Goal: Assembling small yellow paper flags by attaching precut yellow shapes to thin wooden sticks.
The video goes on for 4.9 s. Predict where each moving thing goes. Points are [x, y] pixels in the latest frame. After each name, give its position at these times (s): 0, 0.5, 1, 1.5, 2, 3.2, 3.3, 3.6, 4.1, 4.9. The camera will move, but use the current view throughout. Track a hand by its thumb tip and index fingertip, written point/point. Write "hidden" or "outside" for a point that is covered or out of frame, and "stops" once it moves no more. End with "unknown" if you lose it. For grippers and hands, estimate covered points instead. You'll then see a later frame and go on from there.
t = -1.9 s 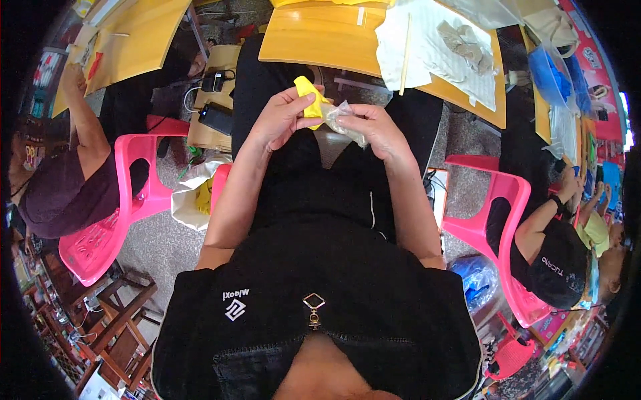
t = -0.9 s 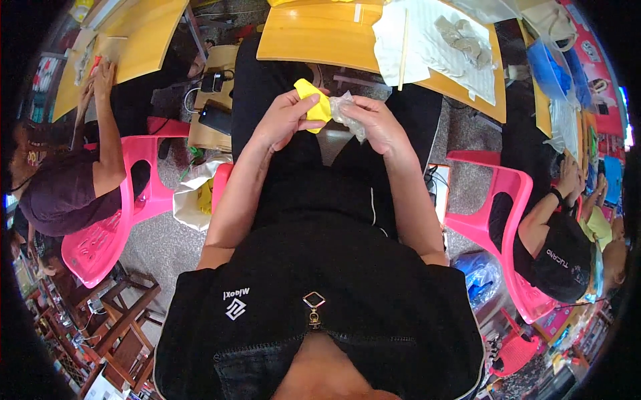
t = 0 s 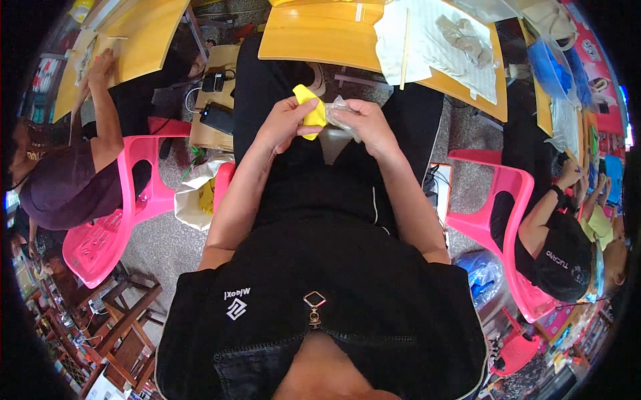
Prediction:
small translucent filled pouch: [343, 118] [339, 119] [337, 114] [331, 124] [326, 121] [333, 129] [333, 129] [335, 131] [336, 129] [335, 126]
left hand: [314, 99]/[320, 105] [318, 102]/[325, 105] [321, 110]/[322, 109] [316, 107]/[319, 109] [314, 106]/[322, 106] [319, 114]/[327, 116] [320, 115]/[327, 116] [319, 117]/[322, 117] [318, 116]/[323, 118] [316, 111]/[318, 117]
right hand: [334, 113]/[329, 112] [330, 111]/[326, 111] [331, 112]/[333, 107] [325, 115]/[319, 113] [322, 121]/[322, 114] [326, 112]/[333, 108] [326, 112]/[333, 108] [323, 119]/[324, 114] [328, 115]/[332, 111] [328, 115]/[336, 116]

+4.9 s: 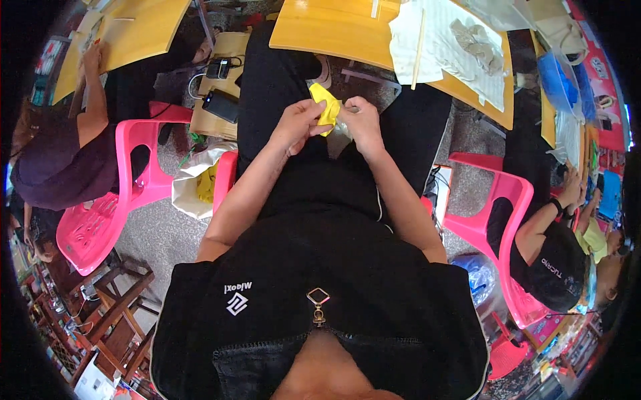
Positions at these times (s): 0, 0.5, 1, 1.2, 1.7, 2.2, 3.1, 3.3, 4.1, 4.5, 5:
yellow fabric shape: [327, 106] [330, 115] [326, 107] [328, 110] [324, 103] [325, 101] [323, 113] [330, 128] [338, 97] [337, 89] [336, 89]
small translucent filled pouch: [343, 120] [348, 112] [346, 121] [347, 117] [344, 117] [346, 114] [339, 114] [347, 126] [367, 85] [360, 92] [357, 93]
left hand: [325, 104]/[326, 110] [335, 111]/[334, 118] [326, 104]/[329, 111] [330, 107]/[332, 112] [328, 104]/[329, 107] [329, 105]/[328, 105] [326, 105]/[335, 107] [334, 106]/[341, 111] [334, 90]/[338, 85] [330, 85]/[328, 70] [336, 95]/[328, 86]
right hand: [336, 109]/[344, 111] [338, 112]/[344, 108] [339, 112]/[342, 102] [339, 112]/[344, 102] [337, 107]/[334, 102] [339, 108]/[341, 104] [359, 115]/[352, 85] [356, 129]/[332, 98] [360, 91]/[354, 84] [357, 95]/[355, 87] [356, 97]/[357, 88]

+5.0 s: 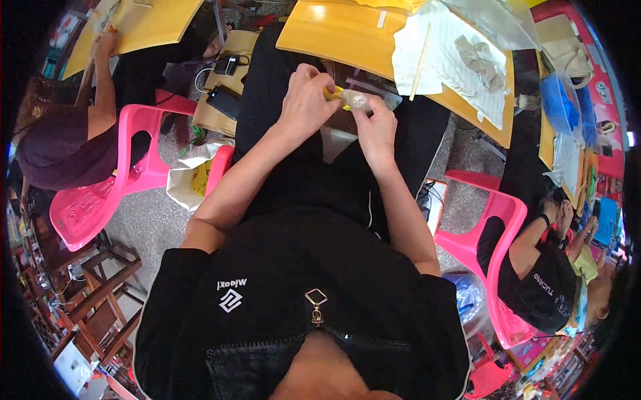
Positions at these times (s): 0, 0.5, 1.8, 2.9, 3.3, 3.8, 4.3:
yellow fabric shape: [335, 94] [340, 88] [343, 92] [350, 82] [348, 85] [333, 101] [334, 102]
left hand: [336, 100]/[329, 91] [334, 92]/[333, 88] [338, 97]/[334, 95] [348, 96]/[347, 91] [352, 103]/[350, 99] [336, 87]/[343, 90] [335, 87]/[342, 89]

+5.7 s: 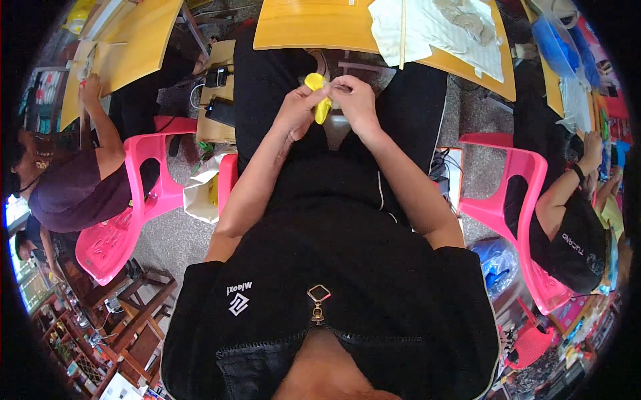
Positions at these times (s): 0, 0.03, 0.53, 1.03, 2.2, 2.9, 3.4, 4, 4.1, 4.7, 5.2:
yellow fabric shape: [319, 98] [318, 98] [311, 85] [312, 91] [320, 93] [319, 97] [324, 98] [319, 96] [317, 96] [325, 86] [302, 22]
small translucent filled pouch: [335, 98] [334, 98] [325, 90] [327, 95] [335, 98] [333, 99] hidden hidden hidden [345, 81] [331, 18]
left hand: [325, 89]/[326, 92] [321, 87]/[323, 91] [306, 77]/[316, 85] [316, 87]/[317, 81] [328, 98]/[327, 92] [333, 106]/[325, 89] [319, 88]/[328, 91] [314, 85]/[321, 88] [313, 84]/[320, 87] [326, 89]/[329, 84] [322, 90]/[324, 82]
right hand: [328, 89]/[332, 85] [326, 89]/[330, 85] [322, 84]/[318, 74] [328, 87]/[326, 79] [331, 87]/[331, 79] [327, 92]/[326, 78] [332, 90]/[329, 80] [331, 93]/[333, 88] [329, 95]/[329, 88] [331, 88]/[347, 71] [326, 32]/[330, 9]

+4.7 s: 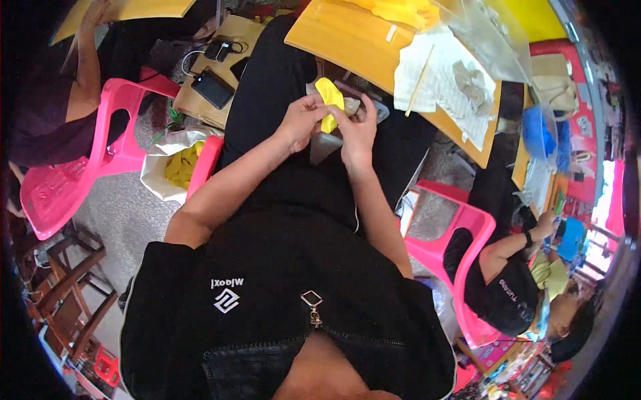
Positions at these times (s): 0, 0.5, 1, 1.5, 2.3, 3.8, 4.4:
yellow fabric shape: [330, 103] [350, 40] [357, 41] [325, 53] [334, 65] [350, 70] [346, 72]
small translucent filled pouch: [351, 106] [378, 50] [377, 46] [344, 46] [353, 74] [359, 81] [363, 79]
left hand: [331, 106]/[333, 103] [330, 107]/[333, 100] [340, 120]/[344, 119] [331, 48]/[339, 45] [336, 47]/[350, 51] [347, 73]/[347, 71] [348, 65]/[353, 67]
right hand: [337, 108]/[355, 97] [367, 60]/[382, 42] [378, 46]/[388, 34] [341, 61]/[354, 41] [352, 79]/[350, 68] [355, 77]/[363, 77] [360, 74]/[368, 71]

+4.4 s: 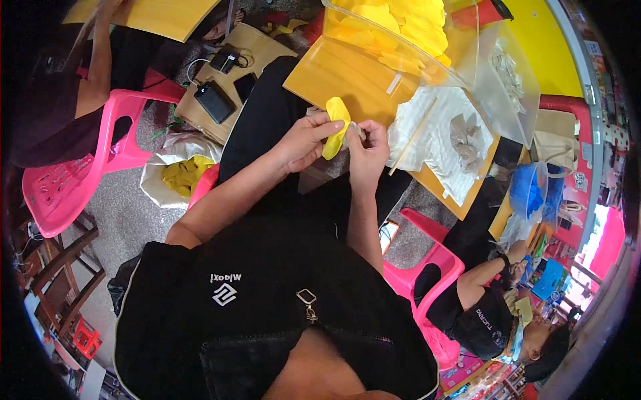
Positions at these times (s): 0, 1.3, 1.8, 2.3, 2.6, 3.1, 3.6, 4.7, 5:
yellow fabric shape: [337, 126] [365, 101] [363, 105] [336, 118] [336, 122] [372, 103] [345, 112] [337, 115] [346, 119]
small translucent filled pouch: [353, 134] hidden hidden [353, 116] [354, 120] [390, 108] hidden [354, 114] [363, 116]
left hand: [339, 121]/[345, 120] [324, 134]/[334, 139] [332, 143]/[339, 146] [342, 121]/[349, 114] [341, 129]/[346, 123] [337, 128]/[344, 114] [333, 132]/[342, 137] [333, 100]/[347, 98] [333, 103]/[347, 102]
right hand: [350, 129]/[358, 126] [385, 118]/[384, 104] [383, 120]/[384, 105] [360, 127]/[364, 110] [353, 132]/[356, 121] [382, 116]/[390, 111] [359, 125]/[359, 115] [349, 126]/[353, 124] [358, 131]/[361, 129]

